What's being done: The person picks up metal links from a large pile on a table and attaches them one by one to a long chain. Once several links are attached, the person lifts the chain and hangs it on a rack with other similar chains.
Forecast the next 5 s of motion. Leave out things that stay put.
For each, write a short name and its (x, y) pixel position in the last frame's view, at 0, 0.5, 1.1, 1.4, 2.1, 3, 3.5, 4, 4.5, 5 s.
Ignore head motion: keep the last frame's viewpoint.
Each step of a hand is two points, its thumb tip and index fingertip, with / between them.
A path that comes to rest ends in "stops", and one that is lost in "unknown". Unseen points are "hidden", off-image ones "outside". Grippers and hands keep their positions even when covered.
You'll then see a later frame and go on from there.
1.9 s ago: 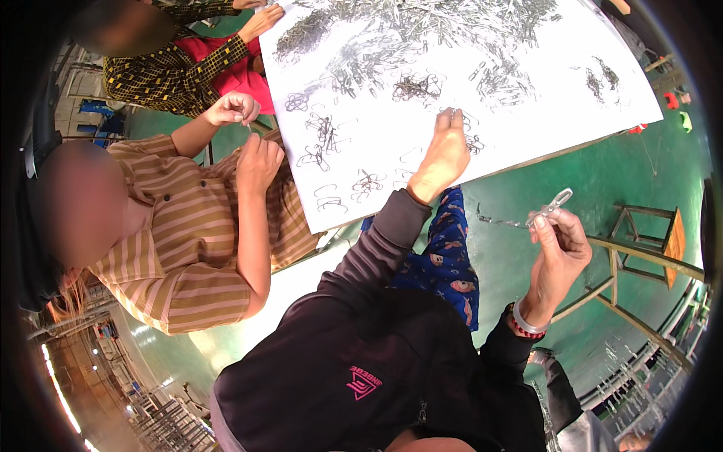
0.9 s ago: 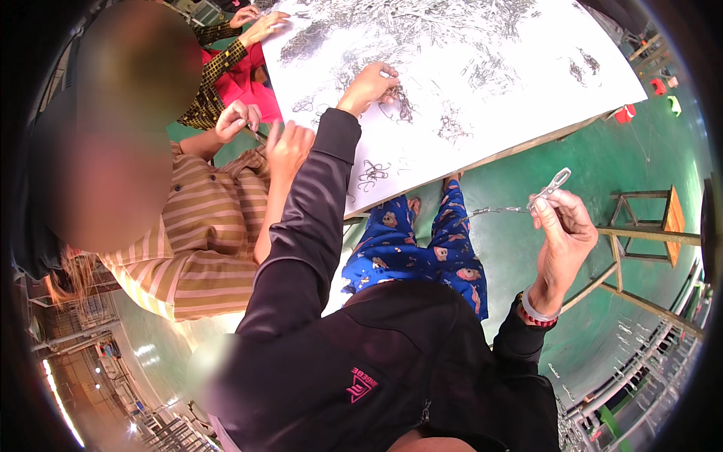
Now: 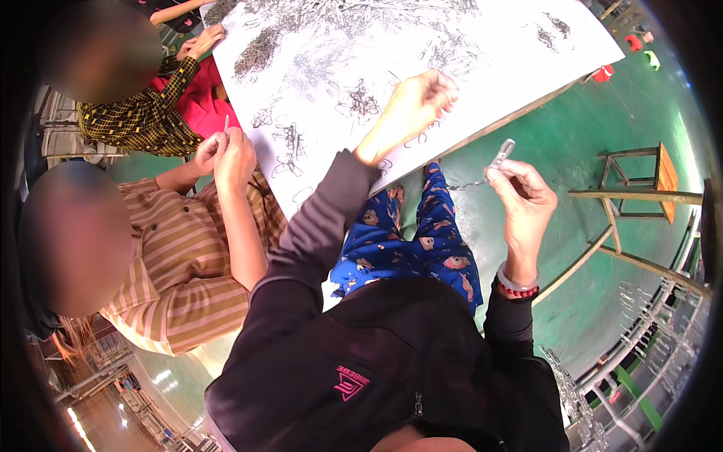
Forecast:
metal chain of clips and hooks: (477, 183) (477, 171) (461, 172) (449, 165) (461, 185) (453, 184) (452, 193) (454, 181) (476, 152) (459, 157)
flat silver slotted link: hidden hidden hidden (472, 120) (483, 159) (482, 160) (477, 160) (476, 159) (485, 138) (467, 147)
thin wire hook: (451, 88) (484, 154) hidden hidden hidden hidden hidden hidden hidden hidden
thin wire hook: hidden hidden hidden hidden hidden hidden hidden (379, 61) (485, 127) (467, 140)
left hand: (455, 97)/(453, 96) (481, 153)/(479, 149) (457, 177)/(456, 171) (452, 167)/(450, 160) (459, 192)/(455, 177) (360, 108)/(352, 100) (370, 78)/(372, 71) (370, 70)/(372, 66) (475, 141)/(471, 127) (457, 144)/(454, 139)
right hand: (490, 174)/(498, 165) (474, 180)/(482, 169) (481, 90)/(478, 88) (469, 124)/(470, 114) (479, 174)/(482, 166) (475, 176)/(480, 169) (470, 176)/(477, 166) (468, 174)/(476, 164) (473, 156)/(481, 143) (460, 164)/(465, 155)

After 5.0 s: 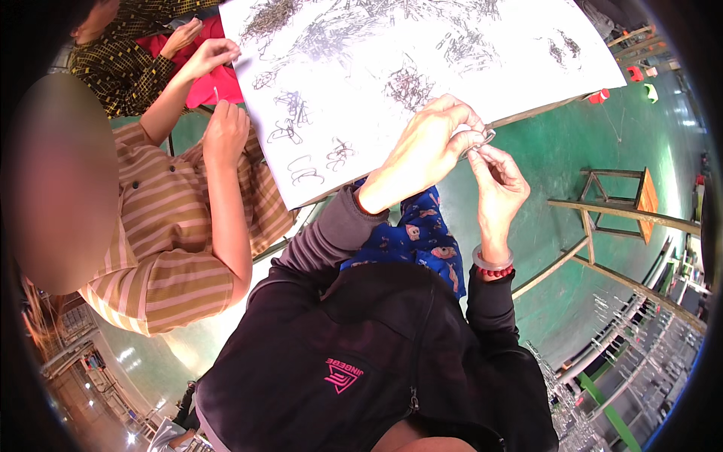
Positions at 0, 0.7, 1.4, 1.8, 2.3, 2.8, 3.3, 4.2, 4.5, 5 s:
metal chain of clips and hooks: (474, 147) (495, 154) (488, 159) (472, 163) (440, 164) (452, 179) (440, 205) (442, 187) (447, 187) (450, 173)
flat silver slotted link: hidden (489, 74) (510, 132) (493, 137) (474, 144) (485, 154) (485, 174) (484, 168) (481, 162) (477, 147)
thin wire hook: hidden hidden hidden hidden hidden hidden hidden (364, 71) (387, 81) (457, 117)
left hand: (478, 134)/(475, 129) (488, 154)/(488, 149) (478, 169)/(478, 160) (462, 167)/(459, 160) (386, 98)/(383, 93) (383, 92)/(381, 86) (345, 83)/(348, 78) (362, 71)/(362, 67) (358, 73)/(365, 64) (458, 118)/(455, 110)
right hand: (471, 154)/(478, 147) (495, 80)/(492, 72) (504, 143)/(510, 132) (485, 151)/(493, 142) (463, 157)/(474, 148) (475, 167)/(483, 156) (476, 186)/(484, 177) (470, 186)/(482, 175) (465, 176)/(479, 168) (473, 161)/(481, 143)

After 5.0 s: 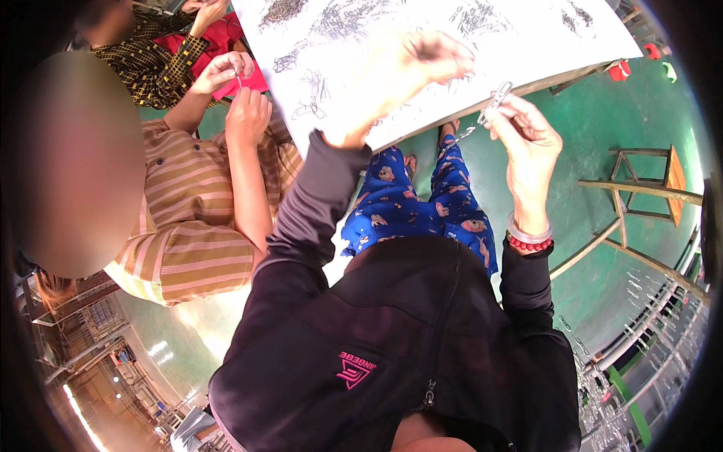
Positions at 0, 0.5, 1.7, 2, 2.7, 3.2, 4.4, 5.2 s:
metal chain of clips and hooks: (470, 130) (481, 117) (496, 107) (498, 110) (462, 107) (462, 112) (644, 339) (554, 445)
flat silver slotted link: hidden hidden (509, 78) (519, 80) (505, 78) (491, 70) hidden hidden
thin wire hook: (469, 70) (492, 83) hidden hidden hidden hidden hidden hidden
left hand: (469, 70)/(466, 65) (487, 97)/(488, 88) (490, 114)/(487, 107) (489, 115)/(485, 108) (390, 67)/(388, 62) (416, 31)/(416, 30) (678, 222)/(698, 201) (469, 113)/(474, 112)
right hand: (492, 116)/(498, 98) (482, 122)/(490, 111) (509, 93)/(509, 79) (518, 95)/(518, 82) (496, 91)/(504, 79) (490, 87)/(494, 66) unknown

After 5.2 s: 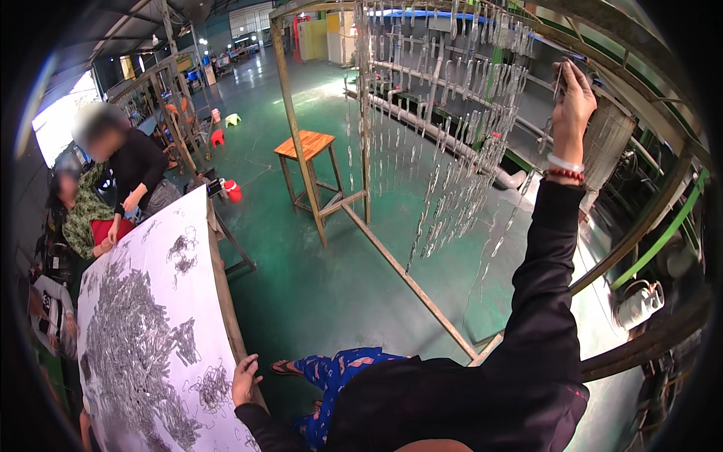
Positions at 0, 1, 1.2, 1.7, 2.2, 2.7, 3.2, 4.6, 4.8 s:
left hand: (255, 363)/(256, 358) (297, 369)/(298, 366) (282, 369)/(278, 369) (203, 414)/(203, 417) (208, 413)/(210, 412) (207, 401)/(201, 403) (198, 388)/(196, 387) (187, 370)/(189, 378) (185, 361)/(189, 366)
right hand: (566, 65)/(564, 59) (524, 150)/(524, 132) (388, 138)/(387, 118) (286, 179)/(277, 171) (212, 312)/(200, 315) (210, 322)/(205, 320) (206, 328)/(209, 331) (205, 358)/(190, 348) (211, 349)/(196, 338)

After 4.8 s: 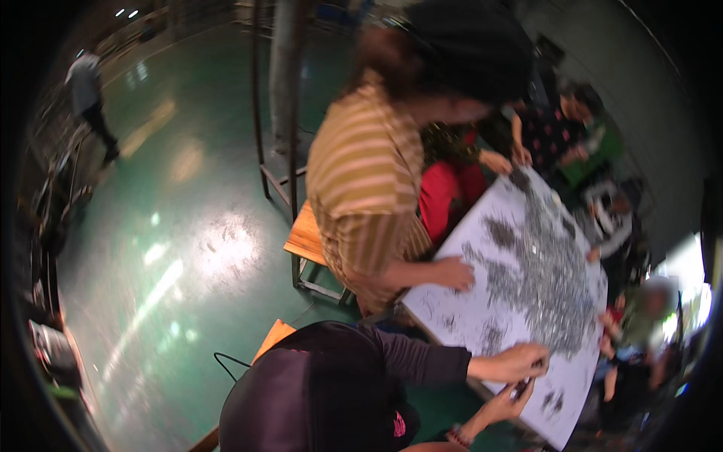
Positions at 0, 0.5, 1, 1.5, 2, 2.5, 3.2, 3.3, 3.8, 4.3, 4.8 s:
metal chain of clips and hooks: (520, 389) (503, 369) (499, 374) (491, 378) (491, 374) (484, 381) (487, 388) (481, 383) (489, 389) (466, 383) (486, 374)
flat silver slotted link: hidden hidden (506, 362) (505, 377) (502, 378) (496, 383) (484, 393) (476, 389) hidden hidden hidden
flat silver slotted link: hidden hidden hidden hidden hidden hidden hidden hidden hidden (502, 347) (496, 378)
thin wire hook: (543, 363) (518, 360) hidden hidden hidden hidden hidden hidden hidden hidden hidden
left hand: (540, 371)/(534, 366) (516, 360)/(516, 358) (499, 372)/(497, 370) (490, 375)/(490, 373) (483, 343)/(486, 336) (483, 308)/(480, 308) (500, 388)/(500, 386) (491, 382)/(491, 380) (494, 383)/(491, 384) (470, 381)/(470, 380) (480, 380)/(482, 378)
right hand: (516, 378)/(530, 374) (492, 374)/(504, 370) (506, 371)/(506, 369) (499, 379)/(506, 375) (497, 379)/(504, 379) (490, 384)/(498, 383) (478, 388)/(487, 387) (472, 385)/(480, 384) (492, 394)/(494, 390) (502, 358)/(501, 356) (498, 381)/(502, 378)

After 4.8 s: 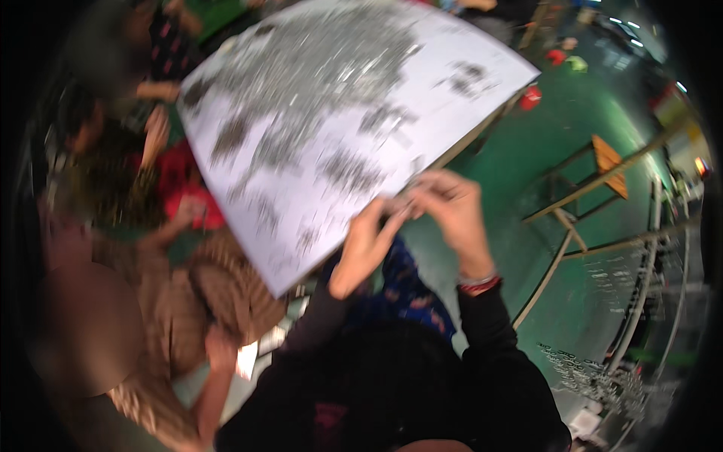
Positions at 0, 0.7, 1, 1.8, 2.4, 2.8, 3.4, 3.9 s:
metal chain of clips and hooks: (398, 205) (395, 220) (401, 222) (415, 249) (401, 232) (407, 214) (408, 208) (418, 198)
flat silver slotted link: (411, 190) (421, 198) (422, 196) (433, 209) (412, 208) hidden hidden hidden
flat silver slotted link: hidden hidden hidden hidden hidden hidden (405, 141) (427, 165)
left hand: (405, 215)/(404, 209) (373, 216)/(365, 199) (310, 176)/(308, 174) (318, 164)/(320, 160) (393, 193)/(395, 191) (404, 199)/(404, 197) (404, 210)/(403, 206) (412, 208)/(409, 202)
right hand: (416, 190)/(415, 178) (418, 207)/(418, 200) (420, 207)/(421, 199) (427, 220)/(432, 209) (411, 223)/(412, 212) (412, 222)/(412, 211) (412, 146)/(412, 143) (425, 176)/(428, 165)

